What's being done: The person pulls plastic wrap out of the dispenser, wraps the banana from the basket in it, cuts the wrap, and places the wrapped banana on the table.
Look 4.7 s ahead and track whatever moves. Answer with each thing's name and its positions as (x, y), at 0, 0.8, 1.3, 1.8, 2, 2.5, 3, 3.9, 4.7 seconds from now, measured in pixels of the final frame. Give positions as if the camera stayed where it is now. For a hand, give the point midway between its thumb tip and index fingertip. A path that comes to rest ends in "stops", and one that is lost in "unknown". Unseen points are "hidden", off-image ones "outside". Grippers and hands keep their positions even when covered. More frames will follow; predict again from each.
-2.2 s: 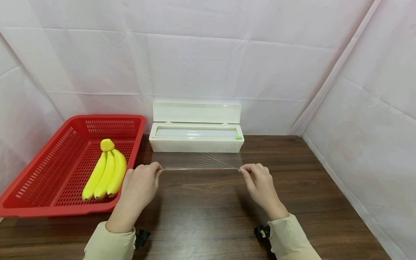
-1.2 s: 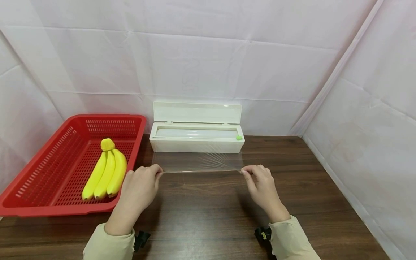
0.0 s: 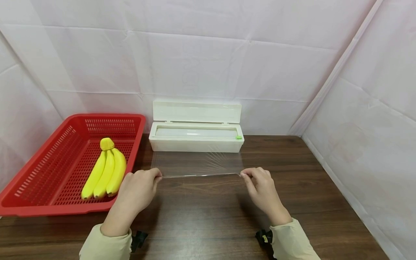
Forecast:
clear plastic wrap: (197, 158) (197, 159) (197, 161) (197, 162) (197, 162) (197, 163) (197, 164) stops
left hand: (169, 177) (168, 180) (168, 183) (169, 185) (169, 186) (169, 188) (168, 190) stops
right hand: (246, 174) (246, 177) (244, 179) (243, 181) (243, 181) (242, 183) (242, 184) (241, 186) (241, 190)

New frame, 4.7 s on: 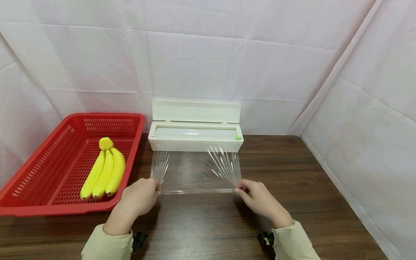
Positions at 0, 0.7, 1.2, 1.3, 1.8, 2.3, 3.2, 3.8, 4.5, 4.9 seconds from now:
left hand: (167, 192) (166, 195) (166, 197) (166, 197) (165, 197) (166, 199) (164, 202) stops
right hand: (240, 190) (239, 193) (239, 195) (239, 195) (239, 197) (240, 200) (240, 204) (239, 206) stops

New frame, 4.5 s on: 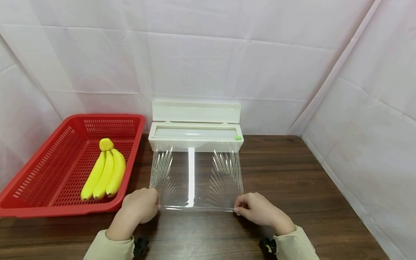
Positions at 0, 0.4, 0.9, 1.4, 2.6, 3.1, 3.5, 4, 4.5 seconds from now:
left hand: (166, 205) (165, 205) (166, 205) (165, 206) (161, 209) (160, 213) stops
right hand: (240, 208) (239, 209) (239, 209) (239, 208) (240, 213) (241, 216) stops

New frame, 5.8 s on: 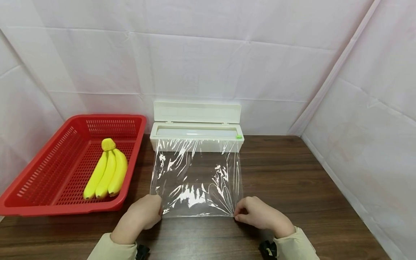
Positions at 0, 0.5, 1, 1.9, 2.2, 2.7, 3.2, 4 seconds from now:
left hand: (162, 212) (166, 218) (170, 216) (177, 198) (178, 189) (178, 177) (178, 169) (174, 160)

